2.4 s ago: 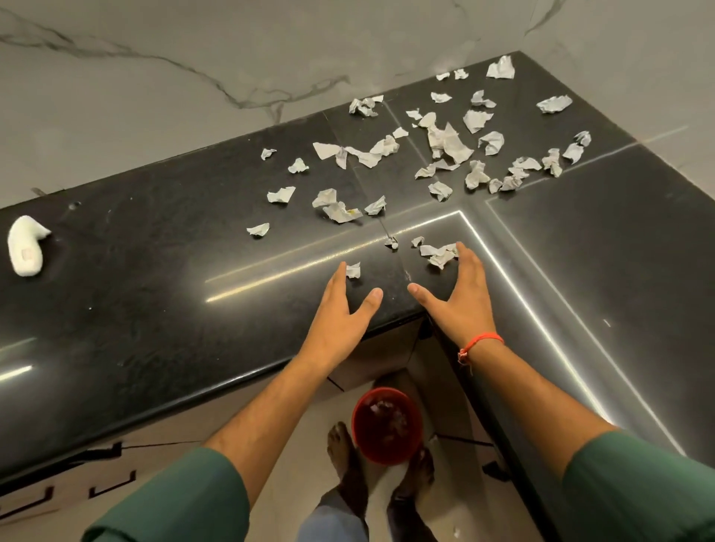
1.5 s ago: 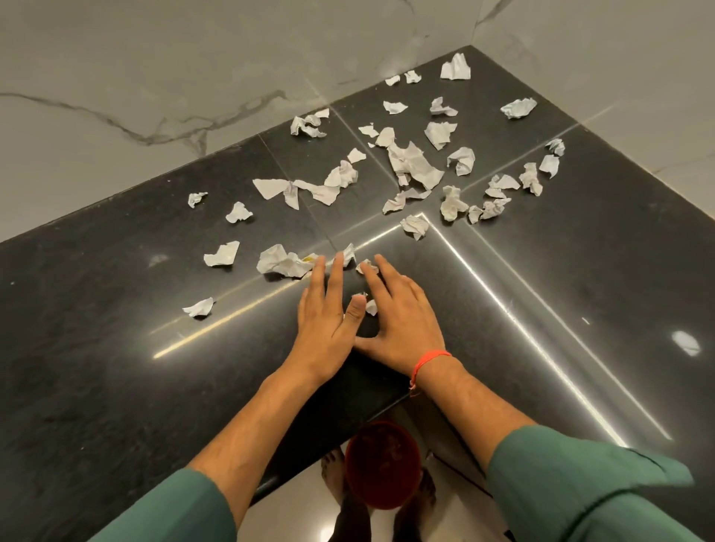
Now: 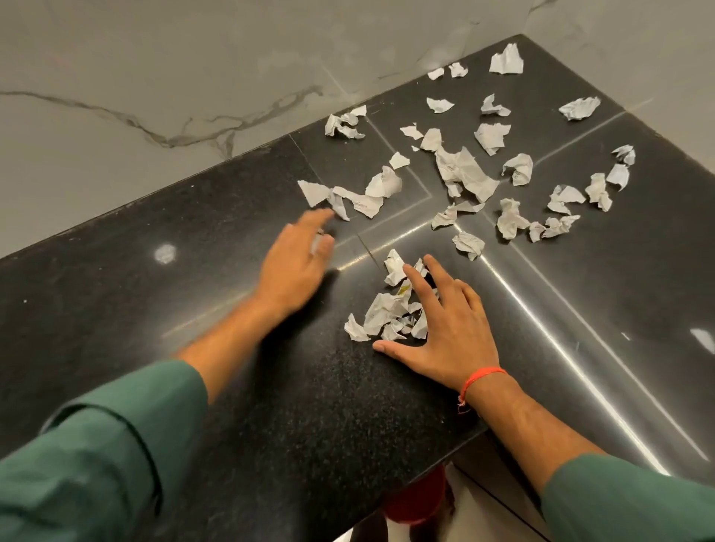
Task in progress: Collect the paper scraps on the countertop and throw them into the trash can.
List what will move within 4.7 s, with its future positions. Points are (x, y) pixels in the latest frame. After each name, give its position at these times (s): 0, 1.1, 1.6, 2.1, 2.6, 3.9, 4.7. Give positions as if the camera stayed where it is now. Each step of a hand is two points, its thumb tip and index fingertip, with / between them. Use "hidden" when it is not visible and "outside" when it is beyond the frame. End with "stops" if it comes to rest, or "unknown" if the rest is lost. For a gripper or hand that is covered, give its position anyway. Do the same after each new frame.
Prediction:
bunch of white paper scraps: (393, 310) (395, 300) (391, 295) (383, 309) (384, 310) (403, 275) (405, 283)
left hand: (330, 235)/(330, 216) (391, 252)/(407, 246) (408, 207)/(419, 209) (381, 179)/(395, 181) (378, 133)/(377, 109) (388, 275)/(384, 249) (390, 261)/(410, 281)
right hand: (376, 341)/(409, 264) (376, 334)/(418, 253) (377, 331)/(418, 253) (377, 331)/(417, 255) (379, 329)/(418, 256) (408, 273)/(420, 247) (435, 261)/(397, 272)

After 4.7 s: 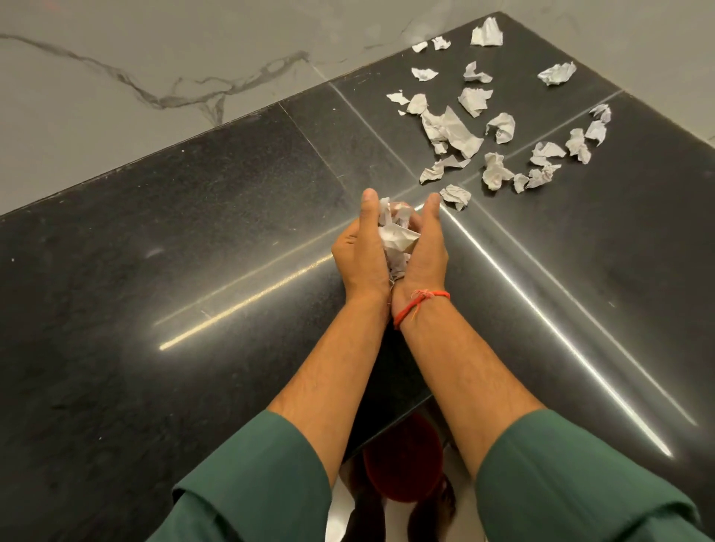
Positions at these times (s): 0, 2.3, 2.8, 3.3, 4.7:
bunch of white paper scraps: (395, 236) (406, 459) (406, 459) (406, 459) hidden

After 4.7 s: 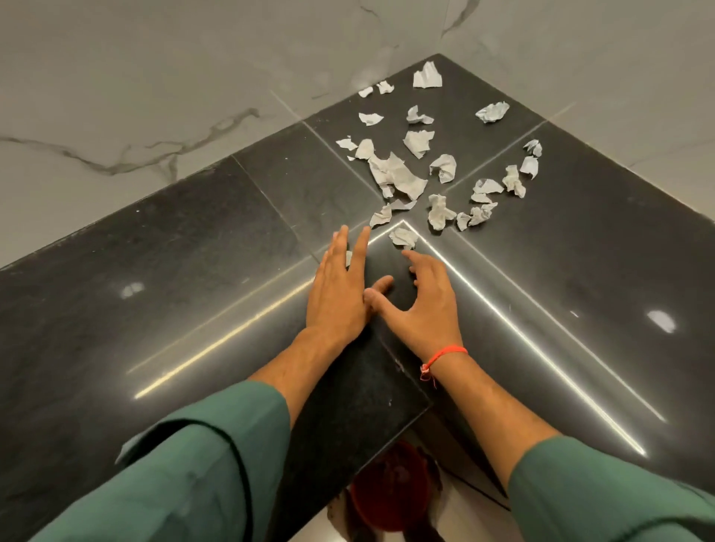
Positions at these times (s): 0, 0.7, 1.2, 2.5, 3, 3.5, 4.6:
bunch of white paper scraps: (478, 201) (493, 186) (434, 198) (430, 207) (431, 206) (419, 204) (420, 282)
left hand: (390, 276)/(363, 227) (440, 221)/(416, 166) (450, 230)/(419, 162) (435, 215)/(412, 167) (434, 214)/(415, 176) (420, 198)/(415, 169) (415, 252)/(421, 246)
right hand: (369, 290)/(401, 250) (498, 164)/(522, 146) (447, 172)/(443, 167) (453, 141)/(439, 163) (463, 131)/(461, 135) (410, 175)/(407, 167) (417, 242)/(411, 244)

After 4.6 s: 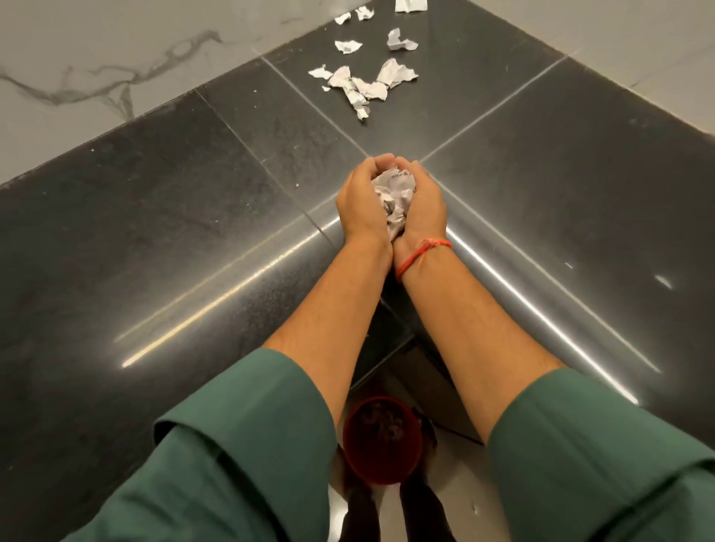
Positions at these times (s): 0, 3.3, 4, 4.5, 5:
bunch of white paper scraps: (393, 197) (381, 425) (381, 425) hidden hidden
left hand: (391, 170)/(398, 165) (381, 419)/(359, 356) (383, 205)/(354, 158) (392, 129)/(362, 88) (378, 62)/(351, 52)
right hand: (393, 161)/(388, 166) (402, 383)/(411, 322) (383, 207)/(409, 162) (365, 122)/(398, 85) (369, 125)/(404, 85)

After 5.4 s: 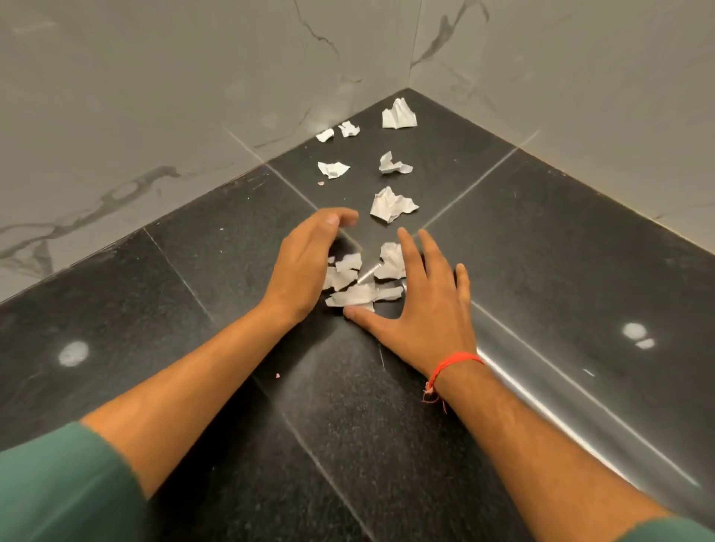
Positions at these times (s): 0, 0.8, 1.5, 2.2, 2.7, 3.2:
bunch of white paper scraps: (364, 277) (364, 271) (372, 266) (374, 284) (364, 299) (399, 439)
left hand: (331, 219)/(357, 220) (374, 153)/(380, 145) (405, 206)/(418, 212) (373, 235)/(392, 238) (366, 231)/(395, 239) (390, 347)/(410, 325)
right hand: (347, 304)/(407, 225) (350, 286)/(408, 216) (356, 280)/(419, 212) (366, 269)/(412, 226) (364, 266)/(372, 249) (401, 344)/(383, 347)

